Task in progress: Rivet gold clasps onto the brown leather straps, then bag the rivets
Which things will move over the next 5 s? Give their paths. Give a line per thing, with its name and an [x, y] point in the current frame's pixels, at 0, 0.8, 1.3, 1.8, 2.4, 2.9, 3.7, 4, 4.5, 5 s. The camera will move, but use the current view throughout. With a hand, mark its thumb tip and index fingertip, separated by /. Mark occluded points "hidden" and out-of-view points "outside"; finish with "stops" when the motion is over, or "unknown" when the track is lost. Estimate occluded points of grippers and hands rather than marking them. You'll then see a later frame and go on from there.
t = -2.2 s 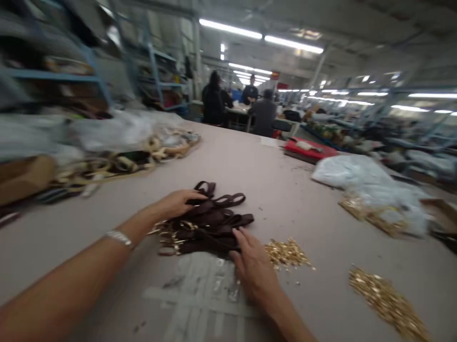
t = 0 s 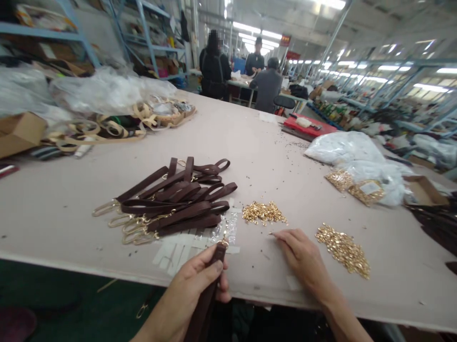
brown leather strap with gold clasp: [212, 276] [230, 260] [233, 257] [231, 256] [235, 259] [243, 270] [262, 276] [257, 273] [257, 274] [250, 267]
left hand: [227, 260]/[230, 261] [232, 265]/[236, 243] [240, 268]/[241, 256] [237, 265]/[237, 255] [241, 268]/[244, 257] [247, 282]/[256, 262] [267, 285]/[271, 266] [261, 272]/[264, 265] [269, 281]/[268, 270] [260, 269]/[259, 264]
right hand: [283, 241]/[275, 237] [267, 243]/[264, 246] [267, 244]/[265, 247] [269, 251]/[263, 247] [249, 266]/[247, 262] [248, 279]/[246, 275] [274, 275]/[279, 271] [325, 238]/[319, 233] [320, 232]/[314, 227] [264, 270]/[263, 267]

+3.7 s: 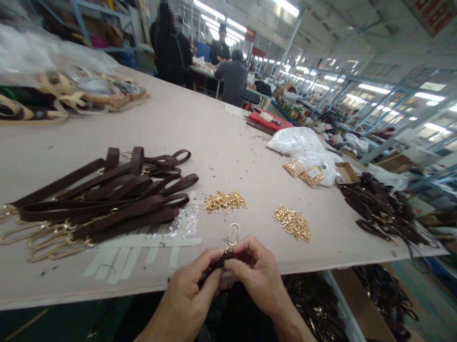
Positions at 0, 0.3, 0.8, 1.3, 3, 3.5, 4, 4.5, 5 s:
brown leather strap with gold clasp: [220, 262] [217, 261] [214, 262] [208, 257] hidden hidden hidden hidden hidden
brown leather strap with gold clasp: hidden hidden hidden [131, 228] [137, 225] [128, 256] [110, 280] [186, 271] [196, 285]
left hand: [224, 269]/[230, 251] [220, 259]/[224, 253] [225, 265]/[226, 255] [218, 257]/[218, 252] [100, 238]/[103, 233] [110, 250]/[112, 253] [104, 290]/[96, 274] [181, 279]/[196, 255] [200, 286]/[213, 283]
right hand: [231, 258]/[237, 254] [279, 218]/[275, 215] [276, 215]/[272, 211] [222, 256]/[221, 254] [290, 262]/[290, 253] [216, 227]/[212, 215] [218, 241]/[223, 234] [213, 279]/[212, 273] [207, 283]/[206, 283]

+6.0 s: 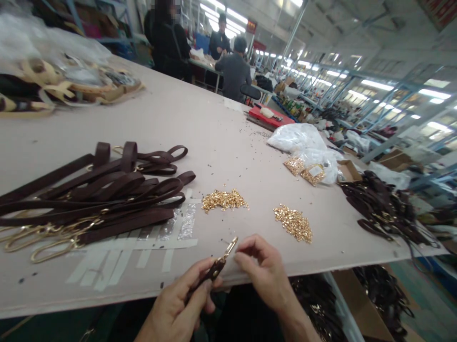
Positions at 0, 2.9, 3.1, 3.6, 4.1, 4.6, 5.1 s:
brown leather strap with gold clasp: [44, 181] [1, 182] [21, 198] [102, 263] [182, 276] [190, 286] [198, 293]
left hand: [209, 278]/[216, 261] outside unknown
right hand: [237, 254]/[240, 254] [243, 246]/[237, 234] [222, 229]/[220, 217] [225, 230]/[225, 226] [220, 267]/[221, 265] [211, 290]/[212, 286] [205, 301]/[204, 304]

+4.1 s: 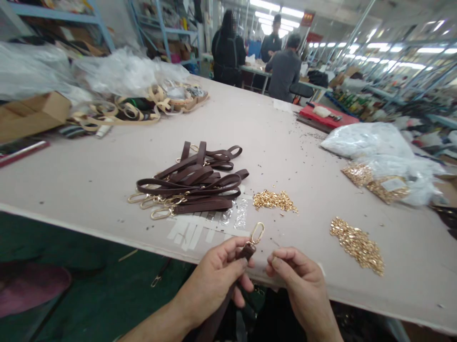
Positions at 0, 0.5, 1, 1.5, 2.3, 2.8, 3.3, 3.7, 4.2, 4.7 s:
brown leather strap with gold clasp: [243, 256] [250, 267] [257, 276] [267, 275] [260, 258] [258, 253] [257, 260] [259, 268] hidden hidden
left hand: [251, 260]/[254, 242] [263, 276]/[272, 260] [262, 287]/[274, 292] [270, 282]/[277, 260] [269, 268]/[266, 261] [265, 263]/[266, 257] [263, 268]/[266, 265] [261, 273]/[270, 270] [219, 228]/[226, 225] [191, 218]/[189, 205]
right hand: [273, 261]/[273, 259] [268, 278]/[267, 275] [263, 285]/[260, 288] [278, 278]/[284, 278] [334, 230]/[330, 224] [282, 256]/[283, 252] [272, 268]/[270, 271] [272, 268]/[280, 262] unknown

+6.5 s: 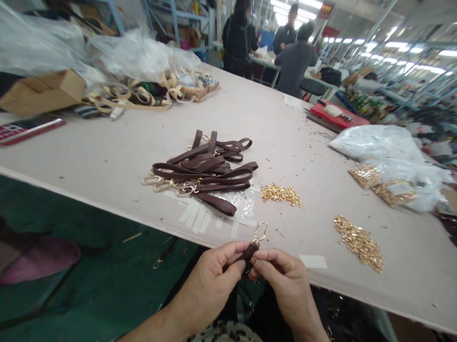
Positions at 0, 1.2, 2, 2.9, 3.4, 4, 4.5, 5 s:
brown leather strap with gold clasp: [247, 255] [263, 251] [269, 245] hidden hidden hidden hidden hidden
brown leather strap with gold clasp: [200, 177] [200, 177] [200, 177] [200, 177] [197, 177] [212, 200] [262, 232] [269, 251]
left hand: [252, 261]/[266, 248] [263, 250]/[267, 241] [271, 251]/[278, 248] [236, 216]/[240, 210] [193, 180]/[195, 179] [222, 201]/[224, 195] [261, 239]/[270, 222] [277, 257]/[293, 250]
right hand: [256, 260]/[252, 262] [343, 241]/[338, 237] [282, 256]/[282, 252] unknown

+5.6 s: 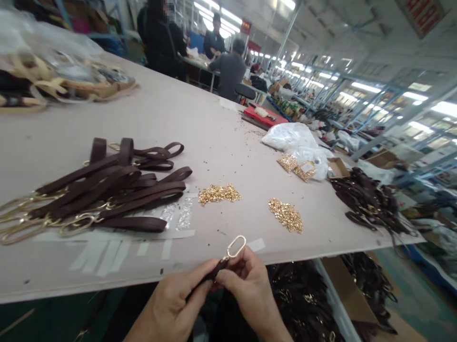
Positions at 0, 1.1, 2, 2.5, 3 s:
brown leather strap with gold clasp: [212, 274] [199, 252] [203, 260] [255, 276] hidden
left hand: [212, 282]/[223, 261] [208, 253]/[206, 246] [209, 266]/[218, 253] [185, 258]/[190, 253] [124, 211]/[123, 211]
right hand: [215, 277]/[228, 272] [274, 200]/[270, 198] [219, 259]/[220, 260] [264, 275]/[270, 253] [282, 262]/[280, 250]

